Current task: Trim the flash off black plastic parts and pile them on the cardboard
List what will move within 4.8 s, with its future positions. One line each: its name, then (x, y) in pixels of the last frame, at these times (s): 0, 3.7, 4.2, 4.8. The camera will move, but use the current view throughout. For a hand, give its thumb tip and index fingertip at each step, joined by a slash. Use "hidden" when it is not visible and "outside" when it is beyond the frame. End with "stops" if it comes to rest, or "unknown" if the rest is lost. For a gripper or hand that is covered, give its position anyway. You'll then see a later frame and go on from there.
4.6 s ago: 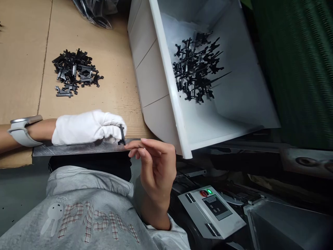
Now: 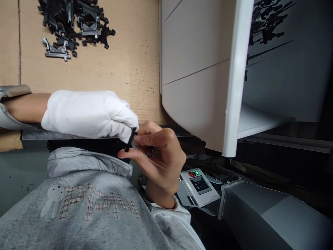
metal utility knife: (148, 149) (147, 147) (147, 139) (144, 141)
small black plastic part: (131, 140) (133, 135) (134, 134) (136, 133)
right hand: (115, 151)/(135, 151) (121, 148)/(132, 145) (152, 138)/(155, 132) (137, 146)/(146, 123)

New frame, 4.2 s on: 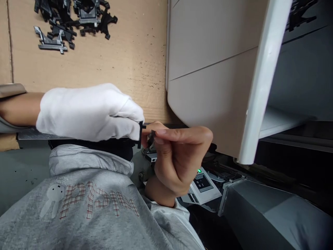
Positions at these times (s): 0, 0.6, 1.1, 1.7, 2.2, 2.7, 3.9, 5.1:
metal utility knife: (150, 141) (147, 144) (144, 144) (141, 143) (141, 146) (141, 143) (150, 143) (146, 148)
small black plastic part: (136, 136) (139, 134) (137, 135) (134, 134) (134, 136) (134, 135) (138, 139) (142, 139)
right hand: (156, 139)/(160, 134) (139, 148)/(150, 126) (132, 148)/(144, 124) (129, 149)/(144, 129) (130, 163)/(155, 134) (128, 157)/(150, 132) (133, 139)/(140, 108) (143, 131)/(136, 111)

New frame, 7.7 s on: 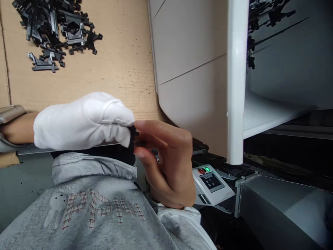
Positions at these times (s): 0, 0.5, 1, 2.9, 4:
metal utility knife: (150, 149) (150, 147) (149, 147) (150, 148) (134, 161)
small black plastic part: hidden hidden hidden (132, 121) (136, 130)
right hand: (121, 152)/(133, 119) (125, 151)/(130, 127) (125, 150)/(132, 126) (137, 138)/(148, 124) (145, 134)/(135, 129)

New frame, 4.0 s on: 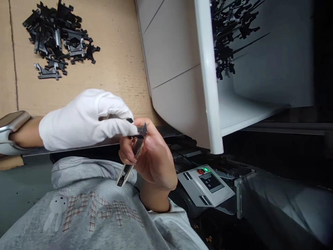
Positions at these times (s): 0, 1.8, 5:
metal utility knife: (132, 156) (156, 165) (170, 152)
right hand: (141, 131)/(133, 127) (165, 140)/(149, 130) (174, 150)/(146, 130)

